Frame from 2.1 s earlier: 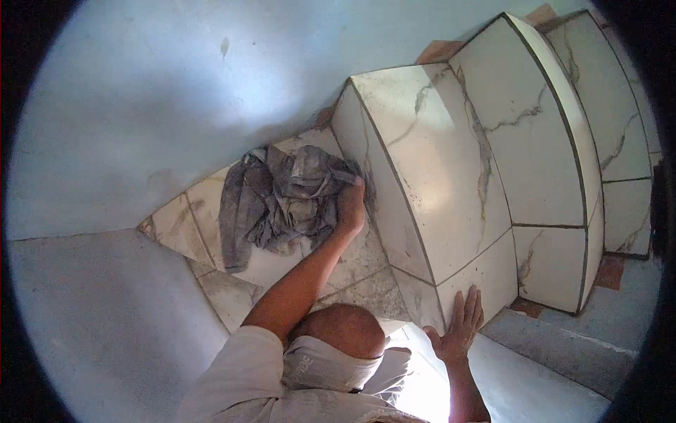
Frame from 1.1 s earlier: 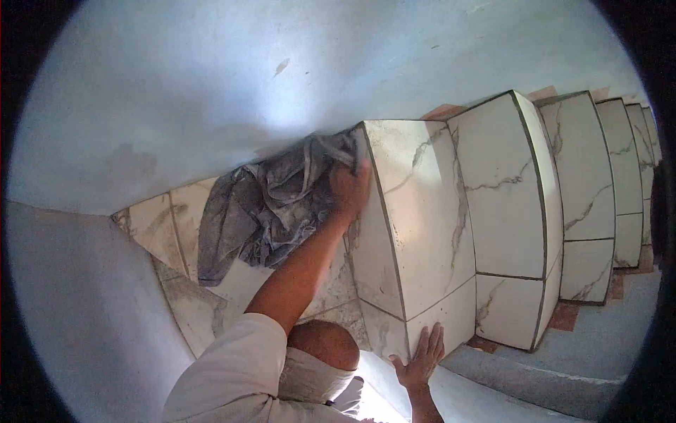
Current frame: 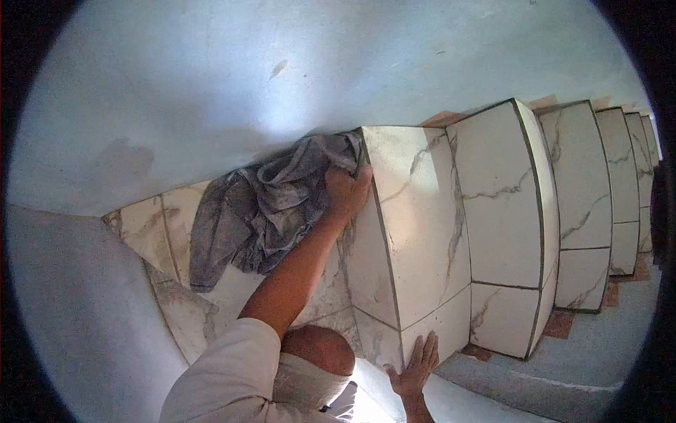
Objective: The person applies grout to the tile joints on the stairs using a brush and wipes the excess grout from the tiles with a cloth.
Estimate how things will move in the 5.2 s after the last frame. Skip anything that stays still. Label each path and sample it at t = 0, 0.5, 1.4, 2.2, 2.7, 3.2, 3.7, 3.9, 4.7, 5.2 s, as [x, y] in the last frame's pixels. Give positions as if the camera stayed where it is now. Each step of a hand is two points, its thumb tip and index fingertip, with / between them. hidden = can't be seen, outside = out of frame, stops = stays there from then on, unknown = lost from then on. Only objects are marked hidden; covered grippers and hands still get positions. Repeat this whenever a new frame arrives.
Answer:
large gray cloth: [270, 208] [270, 211] [280, 254] [317, 314] [306, 307] [298, 292] [313, 308] [310, 301] [309, 300] [306, 296]
left hand: [373, 163]/[356, 159] [365, 168]/[352, 154] [369, 341]/[375, 314] [400, 351]/[388, 326] [390, 353]/[372, 318] [375, 333]/[365, 315] [381, 326]/[387, 322] [378, 324]/[383, 319] stops
right hand: [385, 363]/[422, 335] [385, 362]/[422, 335] [385, 369]/[422, 335] [416, 386]/[437, 351] [407, 383]/[430, 349] [405, 382]/[428, 348] [403, 385]/[427, 346] [403, 385]/[427, 347] [393, 381]/[424, 345] [391, 379]/[423, 345]

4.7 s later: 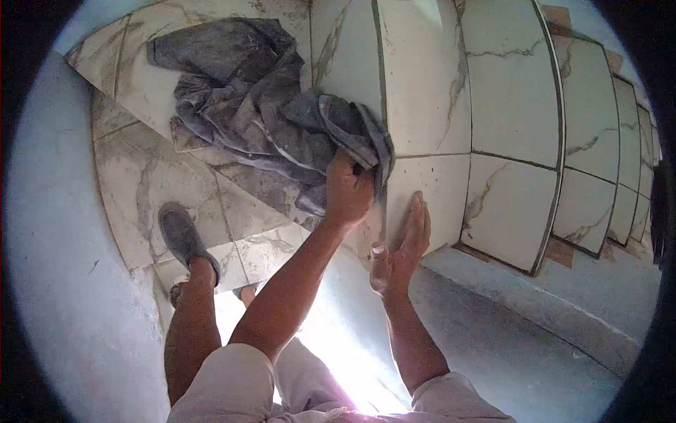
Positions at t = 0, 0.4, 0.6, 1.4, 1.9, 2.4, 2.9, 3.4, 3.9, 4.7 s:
large gray cloth: [262, 103] [260, 102] [248, 94] [250, 97] [250, 99] [255, 107] [249, 103] [251, 100] [259, 103] [284, 170]
left hand: [362, 160]/[365, 149] [357, 168]/[358, 154] [328, 164]/[325, 150] [325, 162]/[325, 147] [323, 176]/[324, 175] [341, 176]/[343, 173] [333, 173]/[330, 169] [328, 159]/[327, 160] [342, 185]/[338, 184] [370, 241]/[369, 228]
right hand: [373, 243]/[419, 197] [368, 239]/[418, 196] [369, 240]/[418, 196] [364, 243]/[416, 195] [364, 240]/[417, 194] [362, 243]/[416, 194] [359, 241]/[416, 194] [358, 239]/[415, 194] [386, 249]/[422, 197] [443, 288]/[457, 224]

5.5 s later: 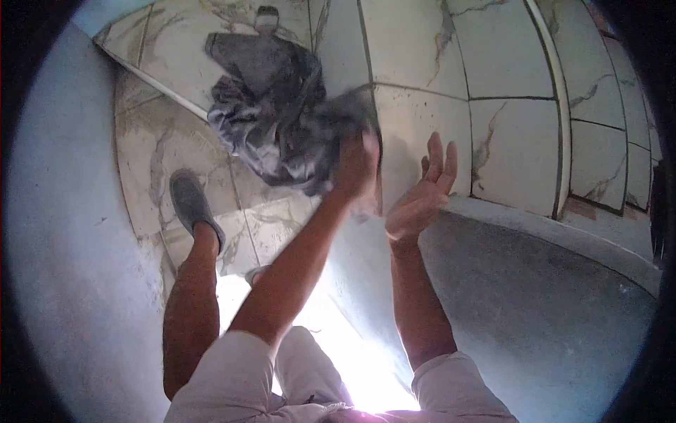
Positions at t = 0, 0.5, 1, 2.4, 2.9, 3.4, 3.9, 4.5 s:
large gray cloth: [280, 114] [282, 117] [278, 113] [264, 110] [259, 116] [255, 103] [267, 129] [293, 131]
left hand: [377, 149]/[374, 140] [384, 149]/[375, 141] [381, 193]/[379, 163] [347, 129]/[337, 128] [334, 152]/[331, 154] [311, 95]/[318, 102] [380, 197]/[373, 182] [399, 224]/[396, 198]
right hand: [447, 193]/[453, 141] [469, 194]/[456, 144] [463, 135]/[452, 115] [393, 119]/[432, 101] [388, 115]/[430, 100] [389, 114]/[431, 100] [431, 121]/[442, 104] [469, 309]/[464, 246]

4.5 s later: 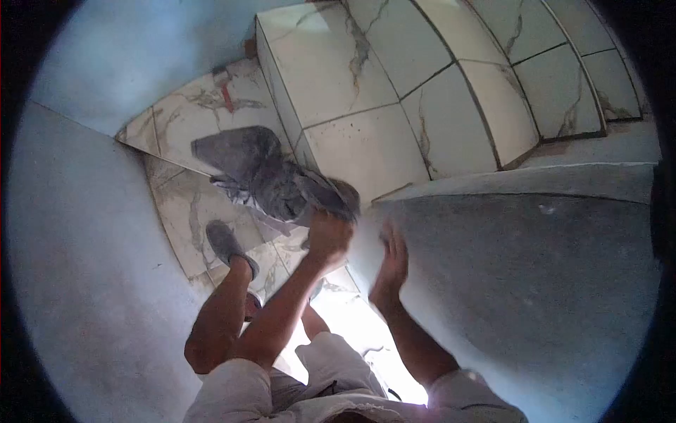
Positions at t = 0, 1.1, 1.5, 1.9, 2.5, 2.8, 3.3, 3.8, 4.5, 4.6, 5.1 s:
large gray cloth: [269, 178] [304, 192] [320, 242] [337, 265] [204, 268] [162, 224] [178, 216] stops
small dirty rag: [277, 224] [277, 224] [277, 224] [277, 224] [277, 224] [277, 224] [271, 216] [274, 209] [322, 210] [319, 202] [326, 218]
left hand: [352, 220]/[346, 203] [359, 263]/[358, 259] [377, 319]/[383, 316] [334, 348]/[330, 331] [167, 273]/[172, 256] [130, 225]/[124, 204] [203, 236]/[191, 221] [276, 210]/[274, 209] [345, 227]/[321, 196] [350, 228]/[321, 194] [361, 240]/[329, 204]
right hand: [388, 269]/[389, 222] [385, 344]/[396, 320] [392, 272]/[367, 273] [361, 295]/[353, 272] [276, 338]/[269, 288] [294, 272]/[301, 253] [272, 224]/[278, 214] [290, 242]/[294, 225] [402, 299]/[409, 272] [404, 302]/[413, 271] [399, 298]/[409, 262]

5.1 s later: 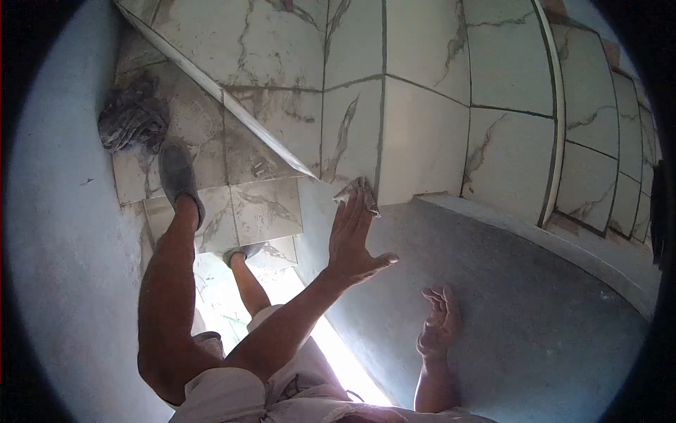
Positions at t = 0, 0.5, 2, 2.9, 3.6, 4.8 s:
small dirty rag: [357, 195] [360, 176] [347, 92] [363, 85] [322, 93] [331, 76]
left hand: [401, 241]/[370, 179] [397, 228]/[370, 161] [384, 103]/[345, 85] [393, 107]/[363, 77] [363, 103]/[338, 88] [351, 76]/[333, 58]
right hand: [431, 323]/[446, 285] [474, 97]/[469, 89] [408, 9]/[446, 20] stops

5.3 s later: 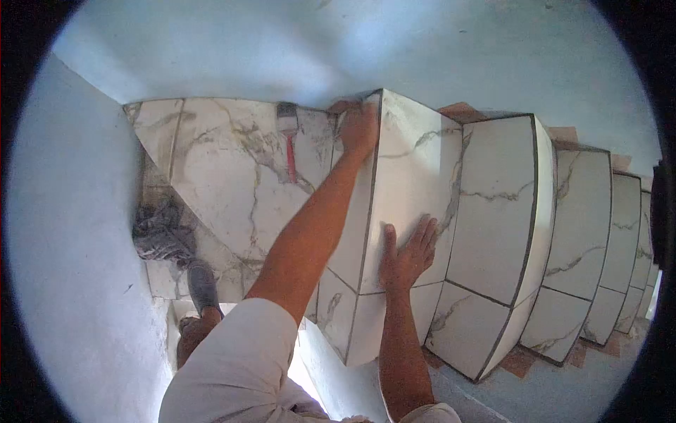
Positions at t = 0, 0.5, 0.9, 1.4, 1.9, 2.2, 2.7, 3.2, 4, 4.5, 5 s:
small dirty rag: [367, 104] [369, 109] [358, 125] [375, 102] [358, 263] [387, 129] [360, 280] [335, 293] [327, 289] stops
left hand: [372, 105]/[362, 102] [422, 106]/[375, 88] [421, 108]/[386, 100] [436, 105]/[392, 95] [400, 266]/[370, 235] [411, 158]/[395, 125] [374, 314]/[364, 281] [349, 314]/[339, 287] [334, 285]/[329, 274] [330, 283]/[331, 279] [333, 290]/[335, 283]

